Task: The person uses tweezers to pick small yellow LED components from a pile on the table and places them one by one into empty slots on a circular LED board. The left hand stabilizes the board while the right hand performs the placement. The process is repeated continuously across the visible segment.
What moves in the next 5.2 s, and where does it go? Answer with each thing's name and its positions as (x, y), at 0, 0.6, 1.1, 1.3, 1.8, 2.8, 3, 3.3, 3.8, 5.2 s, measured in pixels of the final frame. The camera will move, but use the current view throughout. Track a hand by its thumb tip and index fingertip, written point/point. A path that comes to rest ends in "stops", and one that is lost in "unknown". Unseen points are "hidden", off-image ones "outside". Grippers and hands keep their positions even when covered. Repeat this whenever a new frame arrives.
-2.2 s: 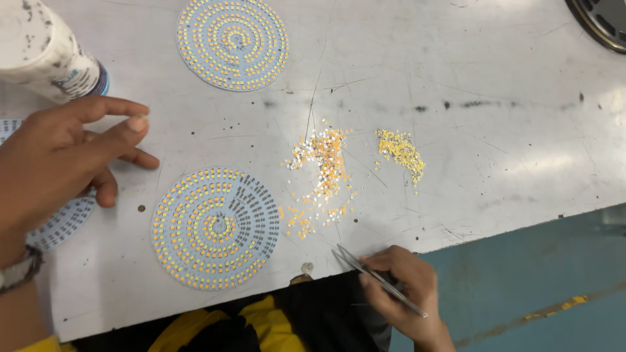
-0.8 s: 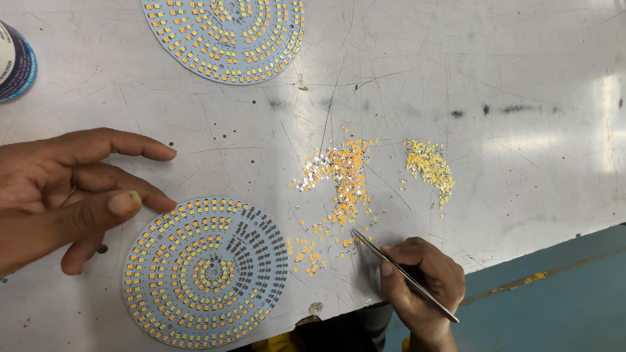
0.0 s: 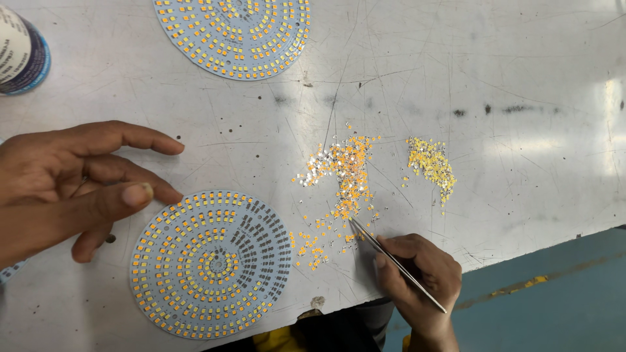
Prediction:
metal tweezers: (398, 266) (342, 282) (330, 312) (318, 321) (323, 325) (398, 257) (395, 261) (396, 259) (389, 282) (415, 247)
left hand: (156, 184)/(161, 150) (206, 186)/(220, 147) (221, 192)/(229, 151) (218, 190)/(226, 150) (208, 193)/(221, 156) (178, 214)/(181, 174) (178, 213)/(181, 174) (179, 216)/(181, 175) (202, 201)/(217, 166) (203, 196)/(197, 168)
right hand: (381, 254)/(386, 243) (317, 281)/(324, 269) (314, 298)/(321, 290) (302, 305)/(311, 297) (307, 315)/(317, 300) (382, 245)/(388, 235) (376, 249)/(385, 238) (379, 248)/(385, 236) (363, 267)/(369, 258) (402, 237)/(406, 230)

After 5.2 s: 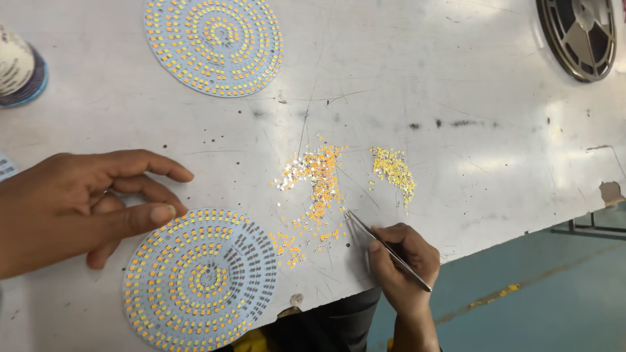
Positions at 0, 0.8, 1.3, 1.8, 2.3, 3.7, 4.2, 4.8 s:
metal tweezers: (388, 250) (384, 253) (333, 290) (316, 295) (367, 276) (349, 256) (344, 265) (331, 289)
tiny yellow LED chip: hidden (345, 212) (271, 267) (256, 271) hidden hidden hidden hidden
left hand: (185, 207)/(177, 183) (158, 222)/(159, 187) (194, 204)/(202, 174) (201, 199)/(206, 169) (198, 204)/(205, 175) (171, 214)/(184, 183) (163, 215)/(179, 188) (185, 207)/(201, 176)
right hand: (376, 241)/(379, 234) (370, 242)/(374, 233) (312, 289)/(318, 277) (290, 293)/(297, 280) (345, 270)/(352, 262) (330, 253)/(336, 240) (324, 261)/(333, 248) (310, 292)/(311, 278)

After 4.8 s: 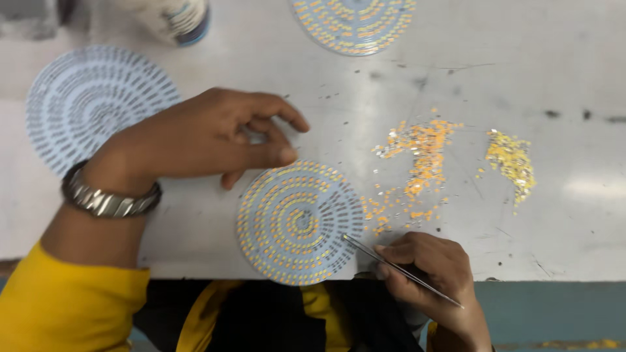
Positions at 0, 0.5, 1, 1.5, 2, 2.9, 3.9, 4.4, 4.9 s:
metal tweezers: (404, 272) (389, 262) (442, 291) (482, 247) (451, 266) (448, 269) (401, 260) (399, 247) (454, 284)
left hand: (288, 158)/(301, 133) (299, 155)/(303, 129) (287, 161)/(292, 137) (260, 162)/(267, 136) (270, 164)/(273, 140) (273, 163)/(275, 139) (303, 160)/(309, 128) (307, 158)/(310, 130) (308, 157)/(312, 131)
right hand: (381, 269)/(385, 255) (364, 260)/(372, 247) (423, 283)/(428, 268) (467, 230)/(474, 222) (427, 248)/(436, 241) (427, 255)/(437, 249) (378, 258)/(383, 244) (377, 250)/(376, 233) (429, 267)/(436, 261)

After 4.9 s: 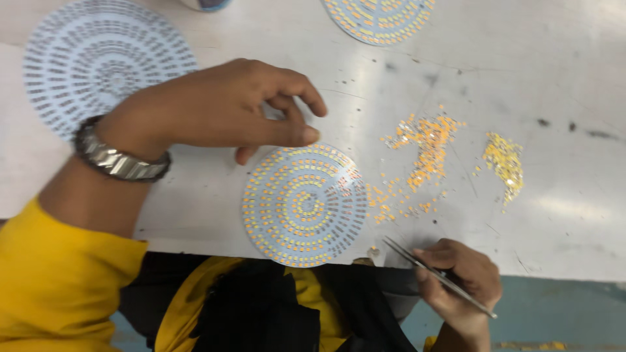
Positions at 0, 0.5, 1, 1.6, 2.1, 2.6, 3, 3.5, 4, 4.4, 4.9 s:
metal tweezers: (439, 277) (408, 297) (404, 294) (376, 295) (348, 284) (369, 293) (393, 271) (364, 287) (358, 282) (408, 263) (394, 258)
tiny orange-yellow LED chip: hidden (365, 251) (363, 246) (338, 243) (321, 230) hidden hidden hidden hidden hidden hidden
left hand: (317, 142)/(320, 118) (300, 141)/(306, 117) (290, 141)/(300, 118) (307, 142)/(313, 118) (316, 140)/(315, 114) (310, 142)/(316, 115) (306, 145)/(309, 123) (305, 144)/(315, 117) (307, 143)/(313, 116) (304, 143)/(307, 121) (300, 145)/(304, 121)
right hand: (417, 260)/(424, 254) (393, 281)/(403, 276) (386, 280)/(400, 274) (360, 277)/(368, 270) (336, 268)/(345, 263) (354, 269)/(365, 263) (378, 253)/(391, 248) (347, 271)/(357, 261) (340, 265)/(351, 257) (393, 245)/(403, 240) (379, 242)/(392, 234)

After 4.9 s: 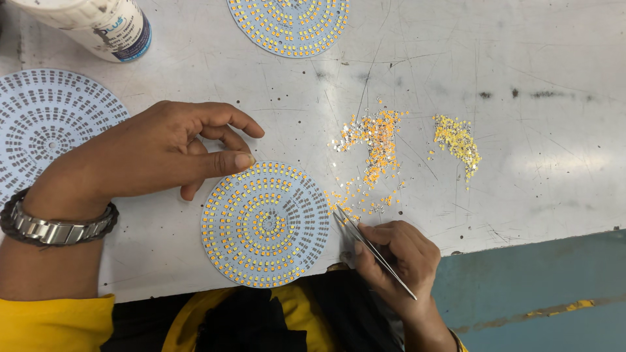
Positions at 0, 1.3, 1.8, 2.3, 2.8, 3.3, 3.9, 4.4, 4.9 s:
metal tweezers: (376, 253) (356, 266) (385, 228) (382, 228) (382, 226) (361, 256) (397, 211) (379, 220) (378, 221)
right hand: (358, 240)/(369, 230) (333, 261)/(340, 248) (368, 220)/(373, 211) (364, 220)/(372, 207) (366, 218)/(369, 205) (340, 254)/(345, 241) (379, 204)/(378, 192) (361, 216)/(366, 202) (357, 217)/(363, 201)

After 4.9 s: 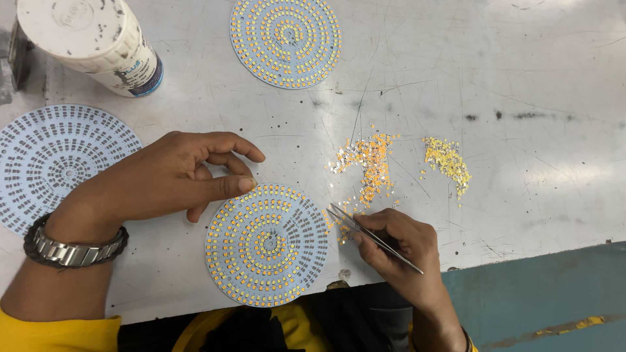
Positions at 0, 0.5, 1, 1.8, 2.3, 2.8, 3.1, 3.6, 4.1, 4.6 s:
metal tweezers: (377, 240) (381, 247) (381, 237) (382, 236) (379, 240) (375, 260) (370, 252) (385, 251) (385, 229) (397, 242)
left hand: (253, 187)/(259, 165) (253, 188)/(260, 164) (251, 186)/(259, 164) (252, 187)/(259, 165) (253, 187)/(260, 165) (254, 185)/(265, 160) stops
right hand: (356, 236)/(361, 220) (359, 243)/(365, 228) (361, 231)/(368, 217) (364, 230)/(368, 215) (359, 237)/(363, 221) (356, 261)/(355, 247) (357, 263)/(349, 244) (360, 253)/(354, 240) (364, 227)/(365, 214) (373, 238)/(375, 227)

